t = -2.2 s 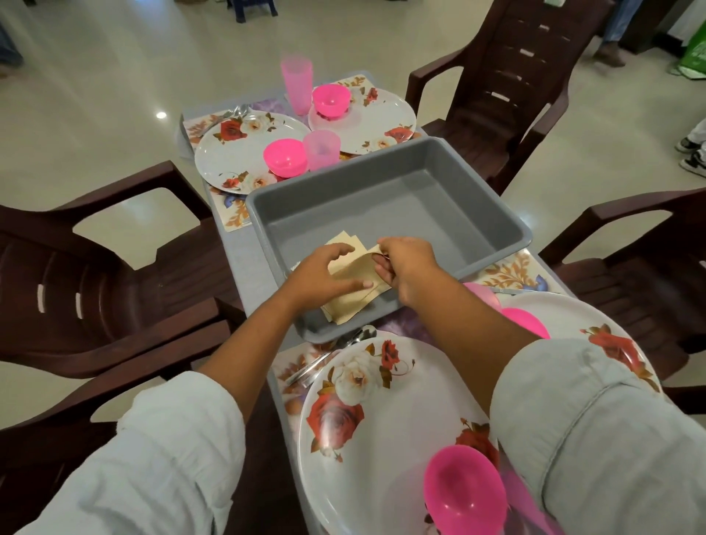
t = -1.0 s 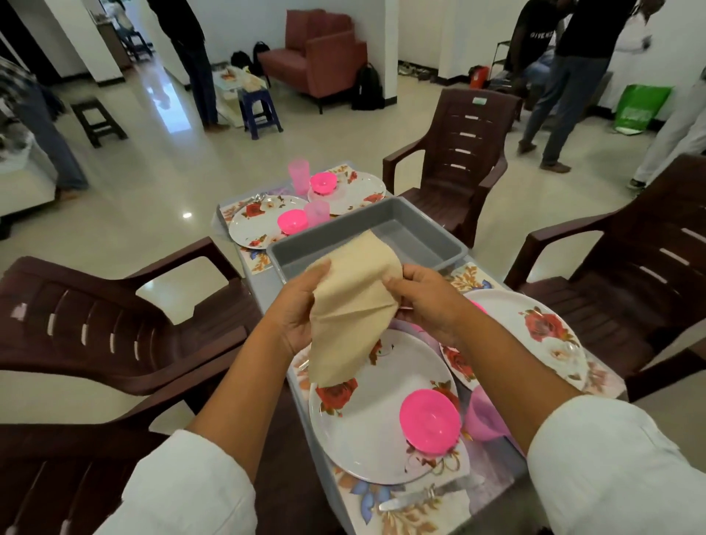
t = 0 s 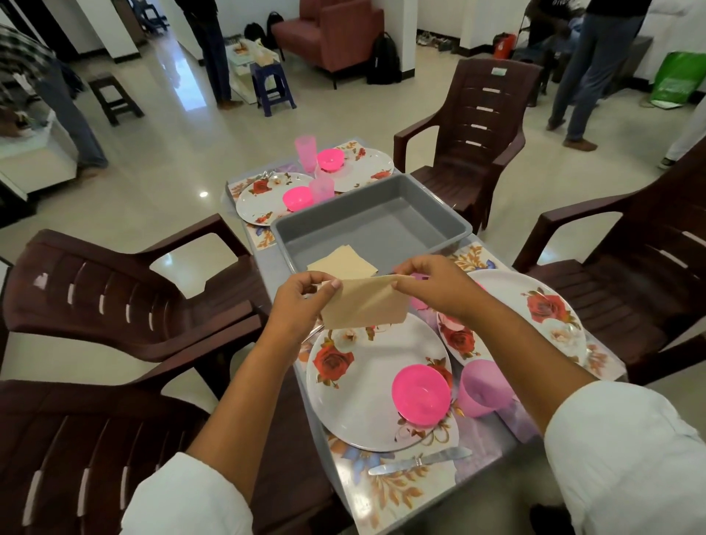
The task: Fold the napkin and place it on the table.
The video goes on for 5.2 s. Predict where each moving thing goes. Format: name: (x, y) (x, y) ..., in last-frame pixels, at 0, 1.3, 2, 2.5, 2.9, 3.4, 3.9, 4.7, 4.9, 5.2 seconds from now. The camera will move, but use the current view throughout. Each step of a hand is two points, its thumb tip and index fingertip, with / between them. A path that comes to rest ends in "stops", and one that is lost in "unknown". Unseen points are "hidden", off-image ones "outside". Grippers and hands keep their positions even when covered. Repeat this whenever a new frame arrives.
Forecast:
beige paper napkin: (364, 301) (423, 351) (402, 386) (392, 359) (371, 329) (364, 316) (359, 320) (368, 419) (394, 465) (407, 468)
left hand: (337, 277)/(337, 281) (389, 367)/(391, 362) (363, 364)/(369, 355) (350, 352)/(349, 349) (336, 328)/(335, 327) (337, 316)/(335, 317) (330, 324)/(330, 322) (358, 412)/(349, 392) (387, 441)/(384, 416) (403, 453)/(394, 435)
right hand: (394, 280)/(394, 282) (437, 320)/(432, 316) (436, 375)/(427, 364) (431, 339)/(428, 331) (400, 314)/(399, 312) (379, 314)/(379, 307) (382, 306)/(383, 302) (404, 422)/(405, 415) (408, 433)/(406, 420) (432, 449)/(428, 437)

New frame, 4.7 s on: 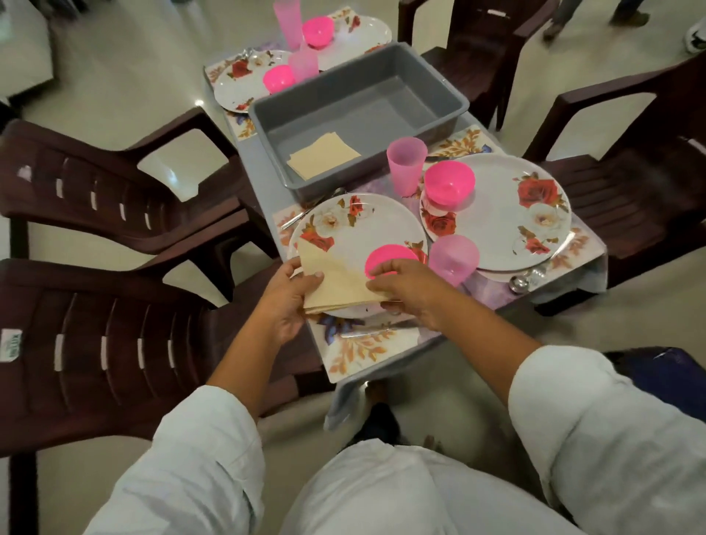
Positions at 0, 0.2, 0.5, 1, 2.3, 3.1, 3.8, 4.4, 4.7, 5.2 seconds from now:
beige paper napkin: (333, 281) (352, 315) (368, 321) (370, 347) (372, 336) (379, 342) stops
left hand: (325, 277)/(318, 261) (350, 300)/(351, 281) (366, 311)/(361, 299) (343, 357)/(336, 365) (344, 347)/(338, 345) (346, 322)/(341, 316) (318, 170)/(318, 169) (318, 166)/(312, 162) (319, 175)/(319, 172) (332, 179)/(318, 168)
right hand: (367, 283)/(369, 279) (367, 290)/(370, 283) (394, 310)/(392, 302) (396, 348)/(400, 341) (401, 332)/(414, 323) (412, 304)/(415, 309) (373, 147)/(370, 154) (360, 139)/(360, 142) (357, 152)/(364, 152) (352, 151)/(356, 148)

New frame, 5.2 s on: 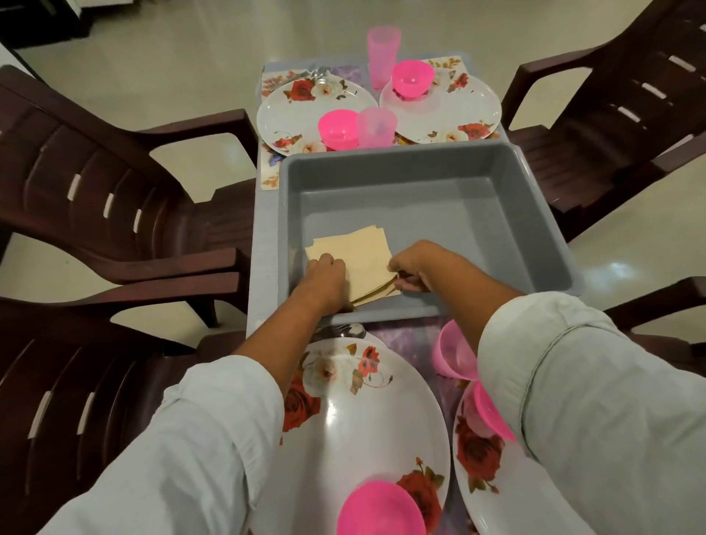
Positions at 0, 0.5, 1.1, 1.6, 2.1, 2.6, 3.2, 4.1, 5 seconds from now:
beige paper napkin: (355, 265) (357, 255) (365, 261) (425, 265) (530, 389) (578, 473) outside outside (696, 500)
left hand: (353, 303)/(342, 275) (336, 273)/(340, 274) (338, 286)/(347, 282) (329, 264)/(333, 261) (465, 347)/(449, 303) (515, 427)/(502, 405) (477, 521)/(474, 526) outside/(590, 515) (658, 491)/(637, 465)
right hand: (393, 273)/(400, 276) (403, 246)/(409, 266) (390, 255)/(388, 258) (472, 260)/(448, 252) (591, 375)/(577, 368) (627, 464)/(627, 446) (653, 512)/(639, 497) outside/(700, 463) (685, 461)/(658, 451)

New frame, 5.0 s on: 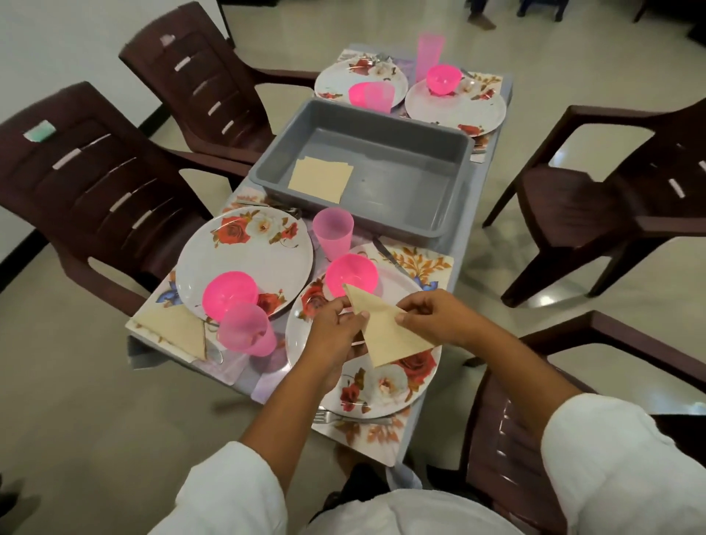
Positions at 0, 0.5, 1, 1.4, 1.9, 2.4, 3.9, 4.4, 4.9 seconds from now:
beige paper napkin: (385, 329) (408, 271) (416, 262) (417, 259) (421, 254) (418, 248) (420, 258) stops
steel table knife: (394, 261) (394, 261) (386, 257) (387, 260) (387, 258) (379, 258) (416, 287) (409, 298) (417, 292)
left hand: (366, 313)/(367, 301) (398, 280)/(391, 272) (410, 270)/(418, 270) (409, 264)/(416, 270) (412, 263)/(410, 262) (406, 260)/(396, 261) (430, 272)/(433, 271) (443, 290)/(436, 290) (436, 288)/(433, 293)
right hand: (397, 313)/(393, 311) (417, 264)/(416, 267) (420, 260)/(420, 262) (425, 260)/(423, 262) (429, 257)/(428, 254) (425, 220)/(429, 237) (457, 264)/(429, 267) (462, 265)/(432, 271) (455, 265)/(432, 269)

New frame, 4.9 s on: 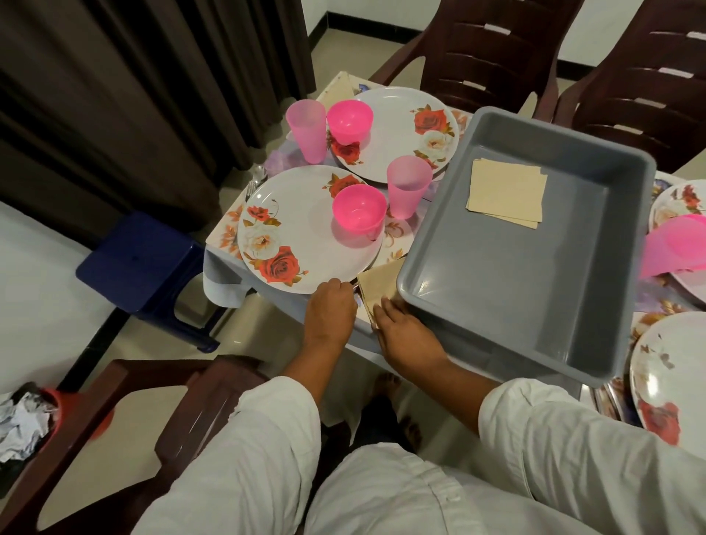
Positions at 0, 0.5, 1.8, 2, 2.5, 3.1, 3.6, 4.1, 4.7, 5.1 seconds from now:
steel table knife: (363, 300) (363, 275) (383, 270) (379, 274) hidden hidden hidden hidden hidden hidden
left hand: (347, 298)/(343, 296) (338, 303)/(334, 302) (366, 309)/(362, 300) (362, 296)/(357, 298) (428, 269)/(428, 260) (488, 228)/(476, 213) (492, 202)/(473, 189) (493, 200)/(476, 186) (528, 217)/(519, 206) (520, 205)/(513, 210)
right hand: (377, 329)/(376, 304) (374, 323)/(375, 304) (365, 324)/(381, 286) (371, 324)/(380, 286) (449, 279)/(450, 265) (531, 251)/(545, 241) (534, 214)/(545, 218) (542, 210)/(545, 210) (543, 217)/(541, 219) (550, 217)/(541, 224)

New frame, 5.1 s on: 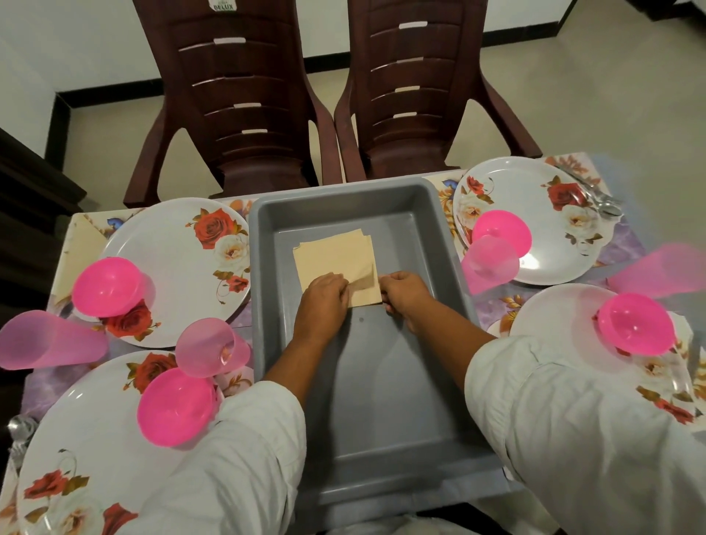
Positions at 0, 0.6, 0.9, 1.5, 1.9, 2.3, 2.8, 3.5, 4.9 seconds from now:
beige paper napkin: (340, 265) (374, 309) (375, 340) (450, 404) (472, 396) (514, 365) (660, 356) outside outside
steel table knife: (705, 373) (705, 373) (705, 373) (705, 373) (705, 373) (705, 373) (705, 373) (705, 373) outside
left hand: (348, 285)/(345, 289) (359, 342)/(363, 329) (345, 376)/(301, 349) (422, 425)/(408, 410) (448, 418)/(421, 384) (458, 358)/(450, 341) (601, 353)/(611, 334) outside outside
right hand: (381, 277)/(378, 286) (379, 293)/(373, 291) (386, 336)/(379, 323) (489, 407)/(473, 372) (545, 377)/(524, 357) (597, 372)/(588, 345) outside outside outside

